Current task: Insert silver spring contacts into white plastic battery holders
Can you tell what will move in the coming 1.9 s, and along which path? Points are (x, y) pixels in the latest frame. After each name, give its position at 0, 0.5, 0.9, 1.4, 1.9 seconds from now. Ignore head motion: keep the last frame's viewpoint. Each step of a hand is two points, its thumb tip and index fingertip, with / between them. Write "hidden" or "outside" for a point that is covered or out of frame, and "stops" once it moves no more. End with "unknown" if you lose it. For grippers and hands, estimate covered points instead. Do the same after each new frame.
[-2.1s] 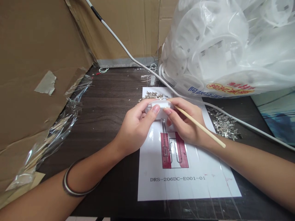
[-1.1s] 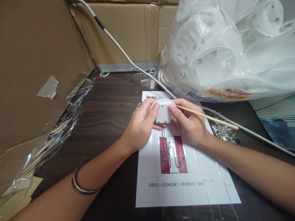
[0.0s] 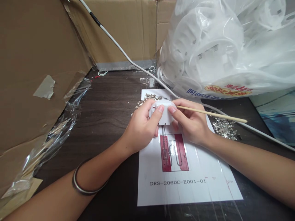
round white plastic battery holder: (163, 112) (163, 111) (161, 107) (168, 101) (168, 104)
thin wooden stick: (211, 114) (209, 119) (200, 130) (200, 124) (204, 127)
left hand: (166, 105)/(162, 114) (166, 104)/(163, 112) (159, 101)/(159, 93) (167, 103)/(167, 109) (165, 109)/(169, 103)
right hand: (167, 107)/(166, 113) (165, 108)/(166, 111) (170, 112)/(168, 101) (174, 104)/(175, 93) (173, 107)/(170, 101)

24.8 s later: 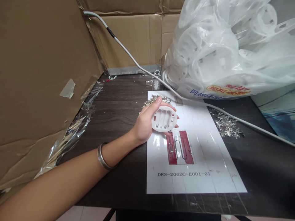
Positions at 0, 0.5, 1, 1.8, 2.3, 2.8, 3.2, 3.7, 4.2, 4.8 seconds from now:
round white plastic battery holder: (164, 118) (164, 118) (150, 104) (159, 104) stops
thin wooden stick: hidden hidden (191, 92) hidden hidden (225, 124) (181, 103) (174, 101) (176, 102) (178, 100)
left hand: (163, 95)/(174, 111) (164, 97)/(174, 110) (146, 88)/(157, 93) (153, 89)/(164, 94) (157, 91)/(165, 98) (156, 91)/(165, 97) (156, 91)/(164, 97) (157, 91)/(166, 97) (157, 91)/(166, 97) (154, 92)/(165, 95)

